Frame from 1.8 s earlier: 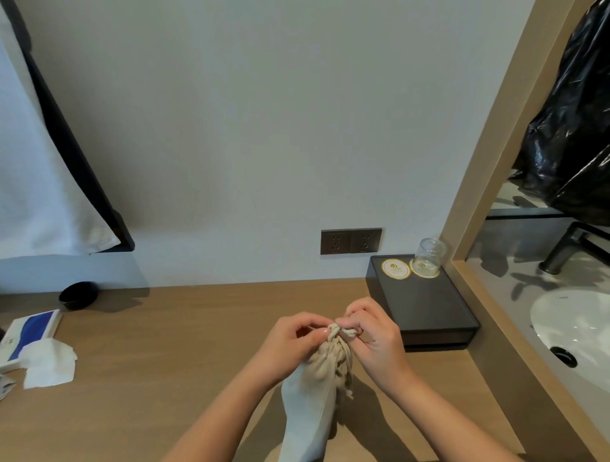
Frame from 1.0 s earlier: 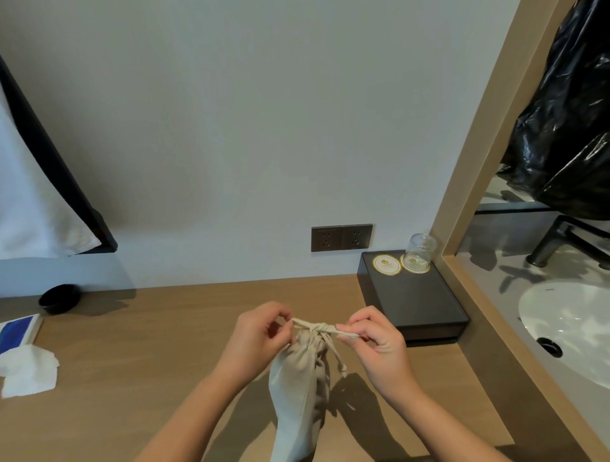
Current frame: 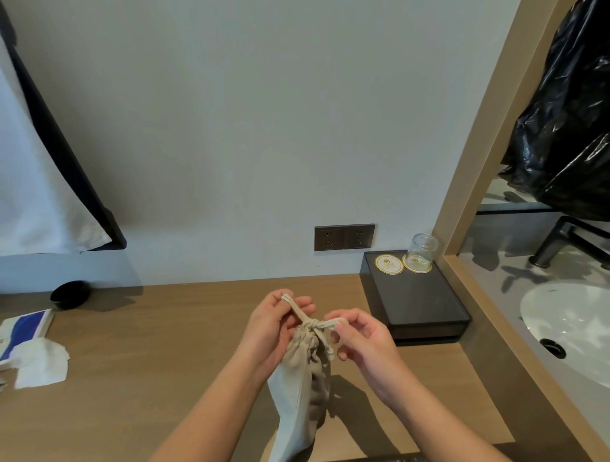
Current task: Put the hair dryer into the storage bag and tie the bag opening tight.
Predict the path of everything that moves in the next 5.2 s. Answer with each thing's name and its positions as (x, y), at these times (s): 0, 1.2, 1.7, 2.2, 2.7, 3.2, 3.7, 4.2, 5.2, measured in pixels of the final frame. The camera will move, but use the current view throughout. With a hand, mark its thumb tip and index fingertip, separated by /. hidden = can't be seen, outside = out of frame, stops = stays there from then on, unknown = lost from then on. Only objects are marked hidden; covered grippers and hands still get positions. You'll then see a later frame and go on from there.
beige drawstring storage bag: (300, 391) (296, 400) (294, 392) (294, 389) (304, 381) (308, 312) (303, 357) (305, 371) outside
left hand: (291, 298)/(294, 296) (294, 355)/(299, 325) (286, 342)/(306, 320) (288, 344)/(292, 307) (290, 339)/(297, 350) (287, 284)/(299, 282) (295, 393)/(301, 395) (282, 376)/(259, 365) outside/(287, 447)
right hand: (331, 324)/(331, 327) (327, 321)/(319, 325) (314, 347)/(316, 347) (314, 351)/(317, 342) (326, 340)/(327, 350) (324, 289)/(322, 295) (327, 401)/(319, 400) (339, 365)/(340, 357) outside/(335, 448)

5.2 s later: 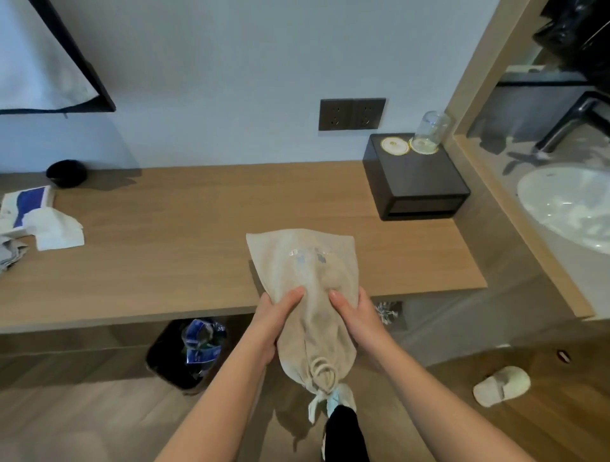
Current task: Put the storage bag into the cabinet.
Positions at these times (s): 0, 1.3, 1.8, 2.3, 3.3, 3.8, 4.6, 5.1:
beige drawstring storage bag: (310, 300) (348, 344) (344, 329) (339, 324) (338, 304) (336, 298) stops
left hand: (305, 289)/(298, 284) (347, 342)/(343, 337) (344, 334)/(338, 332) (359, 357)/(345, 332) (351, 333)/(347, 316) (350, 334)/(348, 315) (354, 323)/(348, 304) (352, 334)/(349, 314)
right hand: (329, 292)/(339, 285) (359, 338)/(362, 332) (357, 319)/(363, 313) (360, 327)/(363, 311) (354, 331)/(353, 312) (356, 328)/(356, 314) (367, 316)/(369, 299) (365, 322)/(368, 305)

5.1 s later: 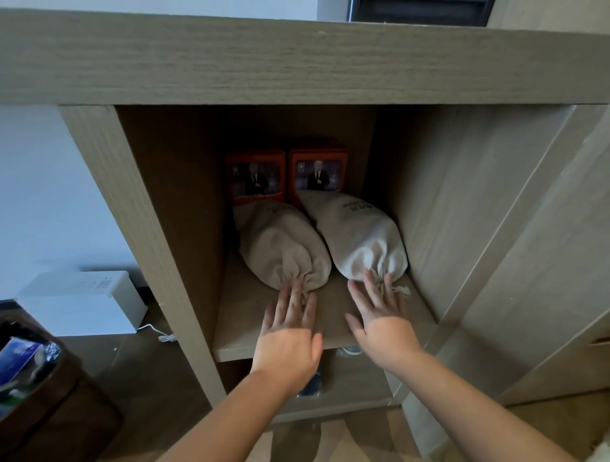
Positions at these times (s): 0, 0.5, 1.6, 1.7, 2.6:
left hand: (321, 328)/(313, 286) (310, 291)/(314, 261) (318, 292)/(318, 263) (311, 287)/(311, 259) (317, 305)/(307, 271)
right hand: (347, 309)/(351, 275) (358, 282)/(347, 251) (336, 283)/(338, 256) (339, 278)/(341, 251) (334, 291)/(344, 262)

